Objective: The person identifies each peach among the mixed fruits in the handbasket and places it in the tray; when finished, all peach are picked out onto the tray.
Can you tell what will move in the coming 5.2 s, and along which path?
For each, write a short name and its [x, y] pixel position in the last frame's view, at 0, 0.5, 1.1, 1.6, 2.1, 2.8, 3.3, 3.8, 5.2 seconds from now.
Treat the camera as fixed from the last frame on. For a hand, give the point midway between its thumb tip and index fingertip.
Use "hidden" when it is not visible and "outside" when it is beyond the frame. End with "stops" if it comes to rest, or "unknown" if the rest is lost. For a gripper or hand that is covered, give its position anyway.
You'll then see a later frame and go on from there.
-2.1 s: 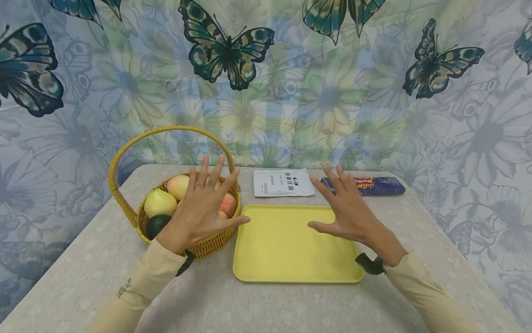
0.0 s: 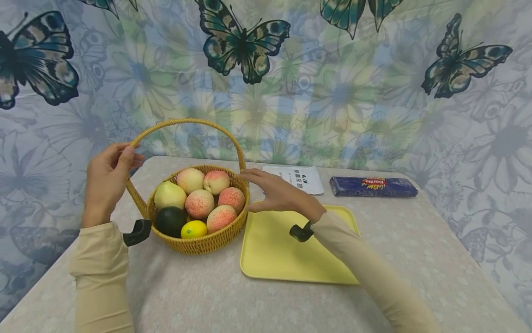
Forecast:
pink speckled peach: [221, 218] [221, 218] [221, 218] [217, 215] [217, 217] [218, 207] [221, 200] [225, 196] [259, 201]
right hand: [233, 193] [216, 205] [209, 213] [207, 216] [208, 216] [208, 202] [213, 196] [215, 191] [250, 199]

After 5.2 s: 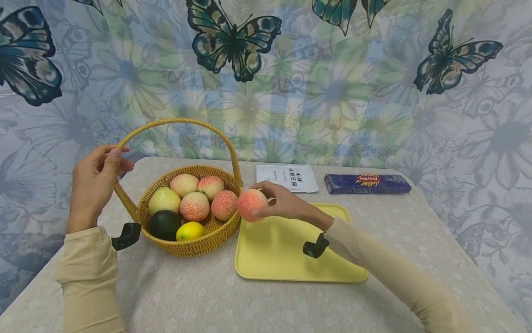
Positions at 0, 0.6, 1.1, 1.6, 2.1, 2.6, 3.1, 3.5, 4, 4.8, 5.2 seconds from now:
pink speckled peach: [253, 205] [265, 204] [269, 205] [268, 208] [266, 212] stops
right hand: [244, 201] [257, 199] [260, 201] [260, 203] [259, 205] [260, 206] [261, 206] [261, 205] [248, 193] [217, 192] [212, 196]

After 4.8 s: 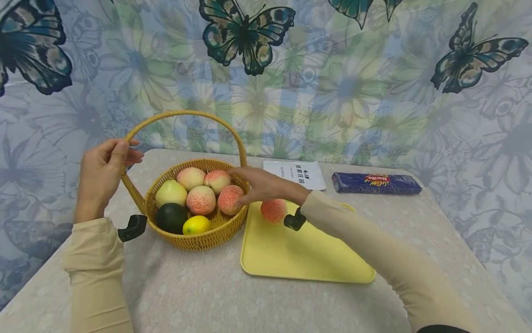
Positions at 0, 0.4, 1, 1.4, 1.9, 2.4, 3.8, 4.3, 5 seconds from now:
pink speckled peach: [231, 200] [231, 200] [231, 199] [231, 200] [229, 201] [226, 191] [236, 184] [246, 182] [269, 190]
right hand: [224, 187] [219, 191] [218, 193] [219, 196] [220, 198] [216, 187] [226, 180] [238, 178] [262, 185]

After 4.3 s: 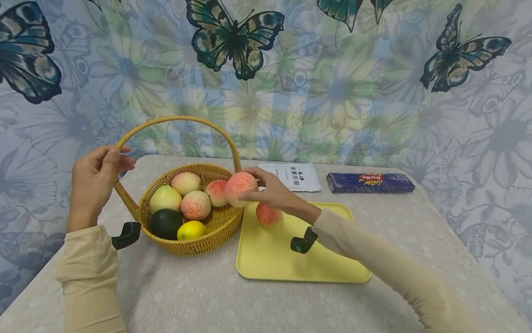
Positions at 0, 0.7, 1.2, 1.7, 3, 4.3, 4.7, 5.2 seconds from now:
pink speckled peach: [241, 189] [264, 196] [279, 195] [298, 197] [306, 216] stops
right hand: [233, 184] [257, 190] [272, 190] [290, 191] [298, 209] [300, 210] [300, 203] [279, 188]

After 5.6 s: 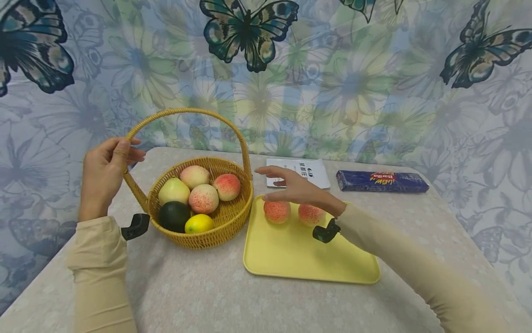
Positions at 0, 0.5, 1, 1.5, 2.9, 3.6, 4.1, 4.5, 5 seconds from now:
pink and cream speckled peach: [204, 199] [204, 199] [204, 199] [204, 199] [205, 201] [206, 201] [206, 200] [216, 199] [228, 195]
right hand: [253, 184] [226, 185] [205, 189] [197, 189] [194, 200] [195, 197] [197, 194] [208, 194] [222, 190]

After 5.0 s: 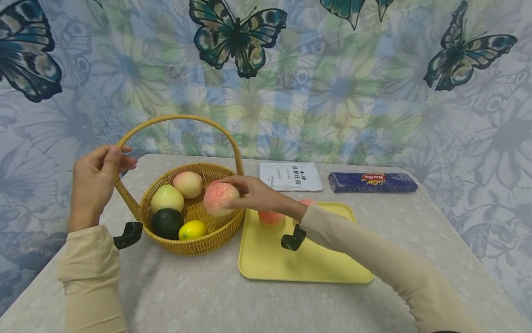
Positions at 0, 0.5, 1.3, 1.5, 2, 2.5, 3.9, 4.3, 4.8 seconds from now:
pink and cream speckled peach: [221, 199] [230, 199] [265, 201] [274, 200] [293, 198] [310, 196] [343, 205] [345, 211] [340, 216]
right hand: [215, 194] [225, 194] [261, 195] [269, 195] [289, 194] [307, 191] [340, 200] [342, 206] [338, 212]

